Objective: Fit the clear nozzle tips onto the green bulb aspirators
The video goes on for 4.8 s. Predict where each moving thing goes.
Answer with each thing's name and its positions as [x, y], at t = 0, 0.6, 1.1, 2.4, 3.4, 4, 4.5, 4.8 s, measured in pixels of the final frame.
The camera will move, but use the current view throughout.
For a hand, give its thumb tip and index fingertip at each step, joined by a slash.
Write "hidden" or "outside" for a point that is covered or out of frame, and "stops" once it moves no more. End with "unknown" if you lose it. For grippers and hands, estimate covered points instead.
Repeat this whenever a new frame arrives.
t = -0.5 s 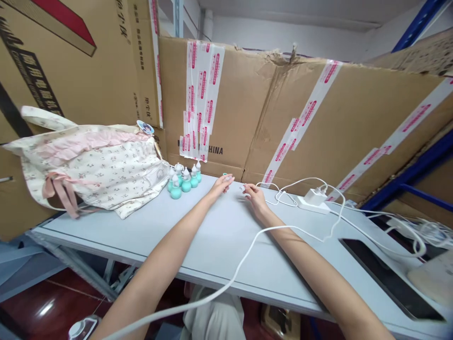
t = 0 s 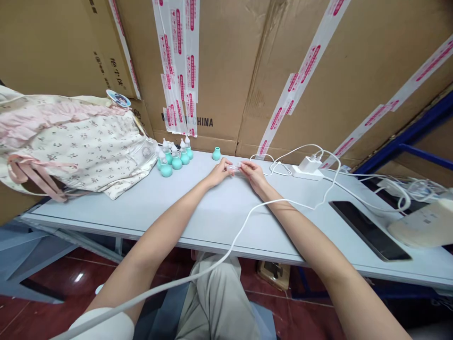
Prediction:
green aspirator bulb: [217, 154] [217, 154] [217, 154] [217, 154] [218, 153] [235, 168] [239, 172] [239, 174]
clear nozzle tip: [235, 168] [235, 168] [236, 169] [241, 168] [255, 167] [249, 165] [247, 172] [245, 173]
left hand: [235, 171]/[232, 166] [234, 170]/[232, 168] [235, 169]/[232, 171] [239, 168]/[239, 169] [224, 156]/[214, 146] [244, 172]/[241, 170] [246, 176]/[238, 173] [246, 176]/[237, 174]
right hand: [241, 165]/[242, 163] [239, 167]/[239, 165] [239, 167]/[240, 167] [248, 166]/[243, 168] [261, 161]/[262, 157] [252, 162]/[251, 160] [246, 171]/[244, 171] [245, 173]/[242, 173]

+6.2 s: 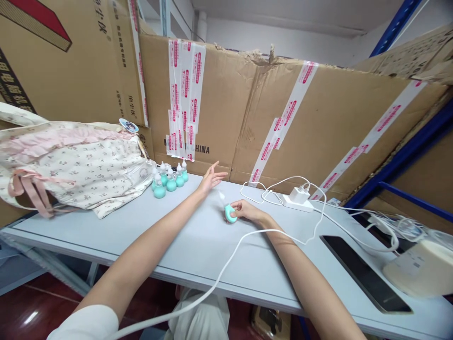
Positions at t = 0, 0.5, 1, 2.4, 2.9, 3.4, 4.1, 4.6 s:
green aspirator bulb: [230, 213] [230, 215] [227, 212] hidden [191, 178] stops
clear nozzle tip: [222, 198] [222, 197] [220, 195] hidden [192, 167] stops
left hand: [213, 165]/[218, 161] [223, 167]/[233, 176] [223, 167]/[233, 176] [197, 166]/[199, 176] unknown

